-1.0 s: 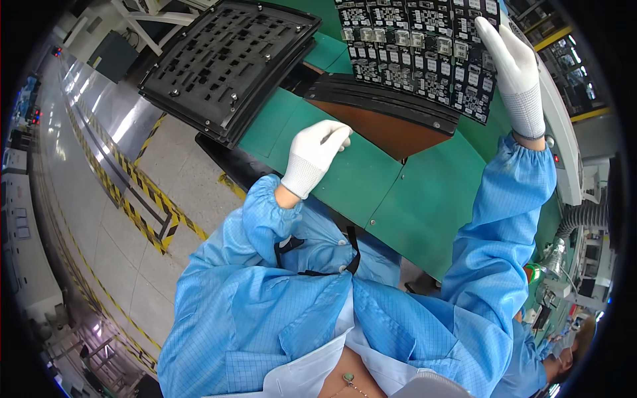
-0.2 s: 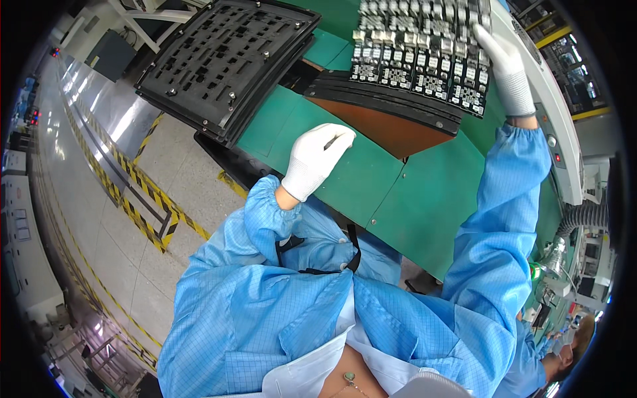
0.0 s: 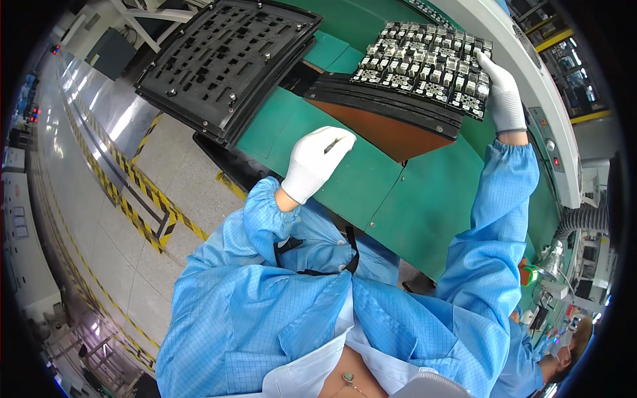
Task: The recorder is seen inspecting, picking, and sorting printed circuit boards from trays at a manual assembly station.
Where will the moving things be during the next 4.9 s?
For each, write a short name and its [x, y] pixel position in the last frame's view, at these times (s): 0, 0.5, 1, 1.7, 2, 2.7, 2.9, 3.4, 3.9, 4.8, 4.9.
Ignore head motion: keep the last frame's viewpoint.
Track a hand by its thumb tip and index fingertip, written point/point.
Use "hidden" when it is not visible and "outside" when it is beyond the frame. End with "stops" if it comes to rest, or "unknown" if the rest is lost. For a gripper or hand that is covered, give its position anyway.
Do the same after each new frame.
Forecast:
black printed circuit board panel: [426, 65] [430, 52] [433, 53] [497, 52] [485, 58] [447, 79] [445, 78] [381, 49] [384, 39] [349, 133] [322, 100]
left hand: [347, 144]/[349, 142] [346, 84]/[357, 86] [347, 78]/[346, 84] [279, 65]/[274, 59] [304, 72]/[291, 61] [420, 102]/[452, 78] [356, 66]/[406, 43] [327, 30]/[315, 21] [346, 10]/outside [284, 164]/[301, 140] [258, 155]/[257, 129]
right hand: [482, 54]/[469, 50] [506, 66]/[500, 41] [509, 70]/[505, 45] [553, 98]/[557, 77] [554, 102]/[551, 83] [532, 102]/[499, 81] [552, 122]/[493, 102] [521, 149]/[487, 139] [514, 159]/[482, 150] [510, 161]/[478, 151] [508, 162]/[477, 149]

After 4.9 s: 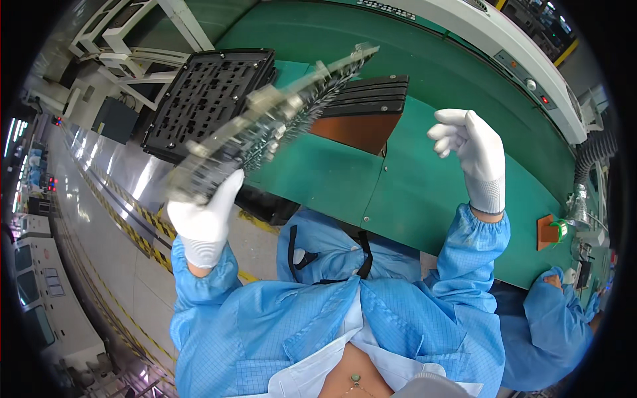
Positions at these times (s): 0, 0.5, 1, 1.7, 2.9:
black printed circuit board panel: [274, 121] [422, 144] [480, 166] [495, 174] [448, 161]
left hand: [236, 178]/[229, 158] [389, 167]/[388, 153] [448, 175]/[441, 159] [499, 153]/[498, 138] [443, 121]/[445, 115]
right hand: [470, 113]/[437, 114] [522, 136]/[533, 97] [528, 158]/[526, 148] [526, 166]/[528, 157] [533, 169]/[529, 161]

